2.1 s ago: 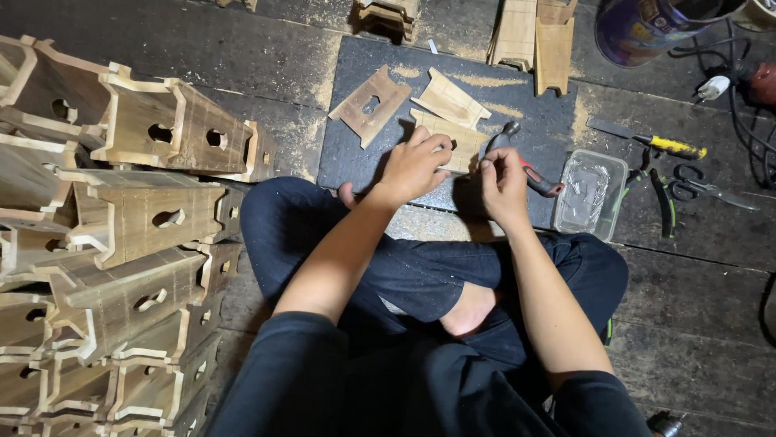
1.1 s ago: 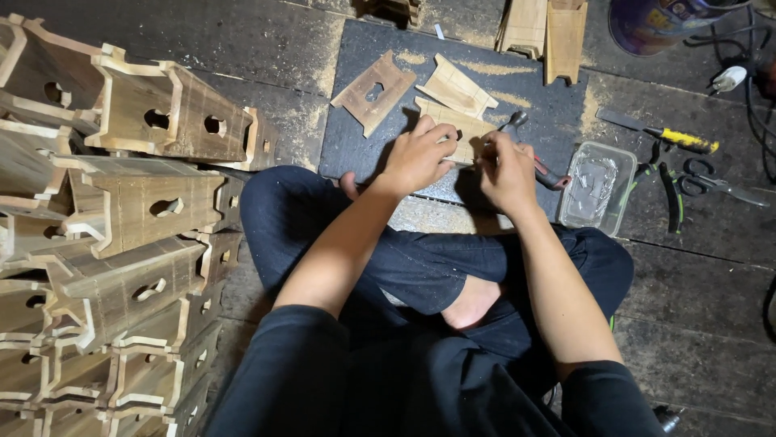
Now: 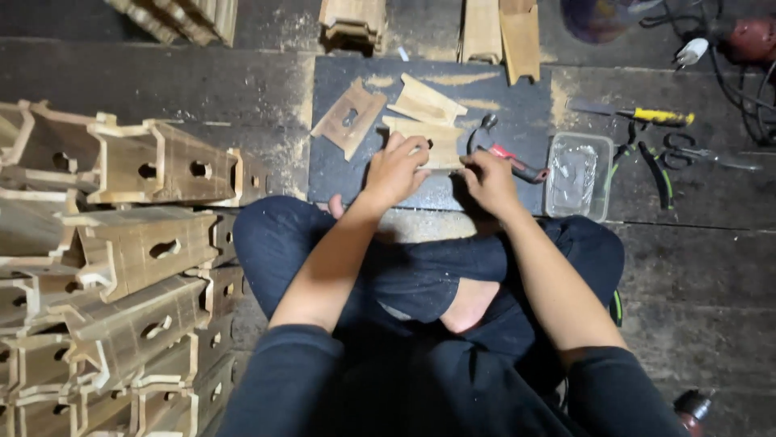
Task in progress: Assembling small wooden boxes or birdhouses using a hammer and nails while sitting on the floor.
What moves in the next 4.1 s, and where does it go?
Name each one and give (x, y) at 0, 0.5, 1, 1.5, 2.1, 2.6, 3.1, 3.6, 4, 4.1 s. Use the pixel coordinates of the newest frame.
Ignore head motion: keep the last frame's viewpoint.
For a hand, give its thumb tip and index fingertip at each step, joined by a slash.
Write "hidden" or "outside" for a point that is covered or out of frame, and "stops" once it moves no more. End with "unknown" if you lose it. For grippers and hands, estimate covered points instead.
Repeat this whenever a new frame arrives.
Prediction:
claw hammer with red and black handle: (500, 153) (500, 153) (517, 132) (490, 164) (479, 175) (531, 150) (482, 152) (475, 148) stops
right hand: (465, 173)/(464, 164) (463, 169)/(462, 157) (511, 150)/(509, 145) (481, 184)/(484, 166) (476, 193)/(473, 174) (475, 165)/(502, 154) (449, 169)/(463, 157) (448, 169)/(462, 161) stops

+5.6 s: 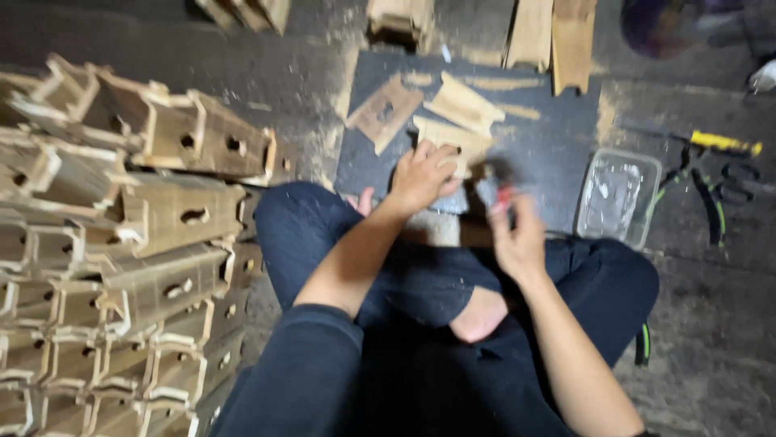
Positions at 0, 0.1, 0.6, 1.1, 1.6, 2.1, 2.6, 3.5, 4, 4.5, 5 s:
claw hammer with red and black handle: (504, 198) (505, 191) (496, 196) (552, 182) (530, 174) (516, 176) (498, 187) (537, 193) stops
tan wooden keyhole panel with joined side: (456, 148) (455, 145) (455, 146) (452, 146) (456, 144) (457, 141) (462, 140) (460, 151) (469, 156) (475, 130) (481, 142)
left hand: (461, 179)/(447, 174) (461, 178)/(447, 173) (460, 178)/(450, 170) (453, 175)/(444, 166) (451, 174)/(446, 169) (453, 169)/(449, 166) (460, 168)/(460, 164) (441, 158)/(427, 141) (444, 162)/(432, 151) (451, 169)/(441, 155) (455, 180)/(447, 168)
right hand: (496, 204)/(497, 201) (496, 207)/(505, 198) (489, 209)/(494, 204) (538, 195)/(555, 184) (529, 192)/(525, 181) (514, 188)/(513, 187) (500, 197)/(497, 201) (586, 193)/(595, 184) (602, 190)/(613, 168) (624, 168)/(630, 166) (464, 164)/(467, 168)

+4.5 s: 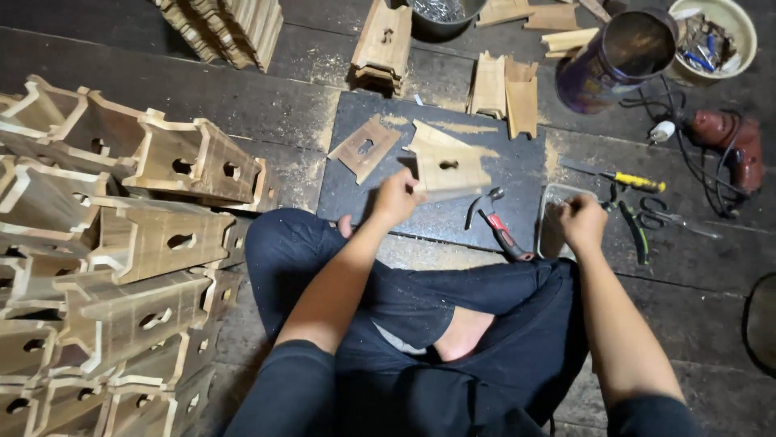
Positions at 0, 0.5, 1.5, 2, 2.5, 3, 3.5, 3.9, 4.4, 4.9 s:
claw hammer with red and black handle: (496, 223) (496, 223) (496, 223) (496, 223) (496, 223) (496, 223) (493, 219) (501, 212) (464, 209) (493, 196)
tan wooden keyhole panel with joined side: (447, 165) (453, 175) (452, 174) (453, 176) (451, 176) (452, 174) (453, 173) (454, 176) stops
left hand: (424, 198)/(415, 185) (429, 208)/(422, 196) stops
right hand: (566, 206)/(570, 206) (441, 193)/(443, 196) (450, 196)/(447, 195) (444, 190)/(442, 186) (442, 193)/(442, 195) (440, 190)/(436, 195) (495, 235)/(500, 218) (504, 222)/(500, 204) (467, 216)/(464, 205) (482, 214)/(497, 186)

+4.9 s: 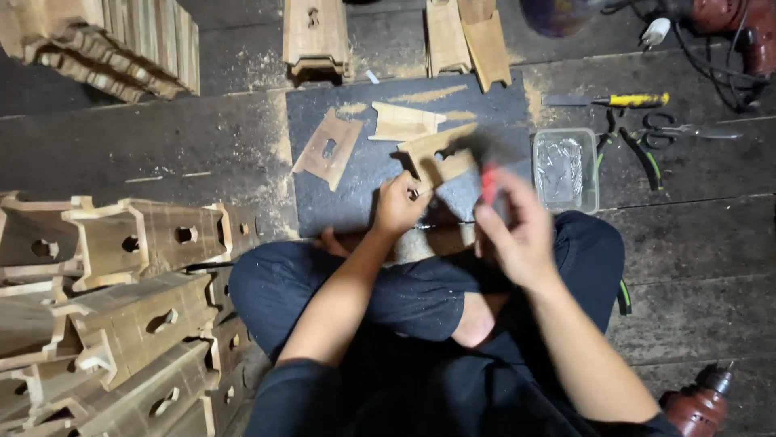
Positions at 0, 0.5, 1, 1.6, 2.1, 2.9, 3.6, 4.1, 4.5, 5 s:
claw hammer with red and black handle: (489, 183) (479, 190) (515, 200) (479, 195) (468, 199) (499, 154) (492, 156) stops
tan wooden keyhole panel with joined side: (443, 154) (446, 150) (446, 159) (449, 156) (452, 152) (430, 164) (429, 156) (427, 158) (432, 156) (437, 155)
left hand: (428, 194)/(416, 188) (431, 192)/(417, 187) (429, 198)/(418, 197) (433, 197)/(420, 192) (434, 193)/(422, 187) (411, 170)/(399, 177) (410, 172)/(385, 155) (417, 169)/(400, 149) (430, 169)/(405, 149) (431, 170)/(409, 149)
right hand: (481, 214)/(491, 176) (478, 215)/(479, 200) (520, 222)/(526, 193) (488, 219)/(484, 202) (474, 221)/(469, 204) (496, 171)/(500, 160) (566, 176)/(569, 169) (561, 159)/(565, 156) (572, 146)/(568, 144) (453, 174)/(449, 175)

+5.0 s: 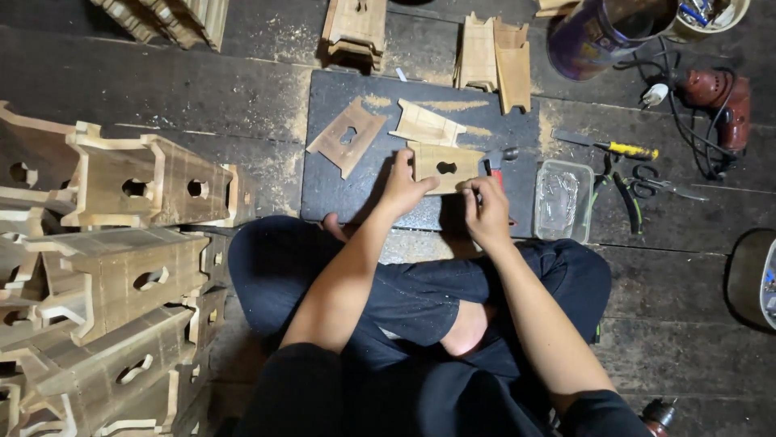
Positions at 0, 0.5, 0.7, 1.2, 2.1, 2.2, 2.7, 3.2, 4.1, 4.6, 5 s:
claw hammer with red and black handle: (497, 177) (497, 177) (497, 177) (497, 177) (497, 177) (497, 177) (497, 177) (497, 177) (497, 177) (497, 177) (516, 178)
right hand: (466, 187)/(462, 188) (459, 187)/(457, 188) (461, 185)/(458, 188) (462, 187)/(458, 188) (452, 191)/(443, 185) (455, 187)/(446, 183) (471, 195)/(468, 169) (462, 197)/(462, 161) (453, 192)/(450, 181) (492, 195)/(517, 171) (514, 198)/(518, 188)

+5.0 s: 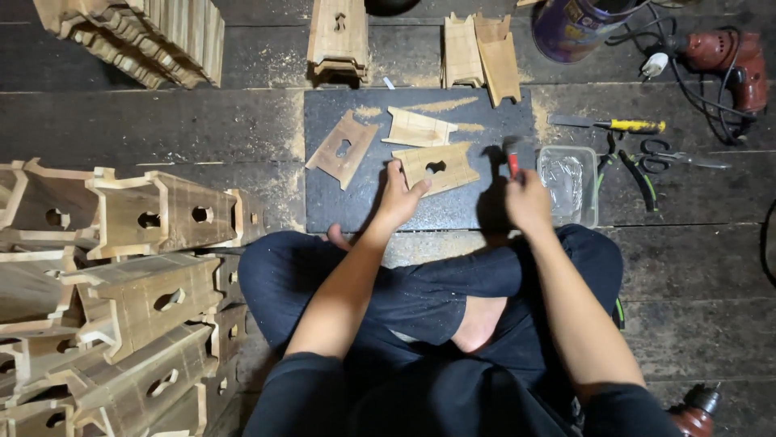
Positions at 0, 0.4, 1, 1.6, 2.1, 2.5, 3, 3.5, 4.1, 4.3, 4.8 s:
claw hammer with red and black handle: (513, 165) (471, 205) (509, 190) (498, 202) (493, 199) (538, 202) (497, 194) (508, 169) (494, 167) stops
tan wooden keyhole panel with joined side: (435, 168) (434, 163) (435, 155) (436, 163) (434, 165) (435, 162) (435, 162) (435, 171) (444, 165) (401, 145) (319, 115)
left hand: (425, 179)/(401, 162) (429, 176)/(400, 158) (425, 177)/(400, 156) (431, 177)/(406, 157) (428, 179)/(403, 157) (429, 175)/(402, 156) (428, 176)/(403, 155) (427, 169)/(405, 154) (429, 158)/(400, 132) (426, 161)/(384, 133) (356, 128)/(294, 121)
right hand: (512, 185)/(517, 175) (472, 222)/(471, 207) (495, 220)/(493, 211) (494, 217)/(492, 202) (491, 217)/(491, 202) (540, 221)/(540, 200) (496, 213)/(495, 196) (504, 180)/(510, 170) (472, 185)/(474, 179) (404, 188)/(412, 181) (407, 151)/(393, 115)

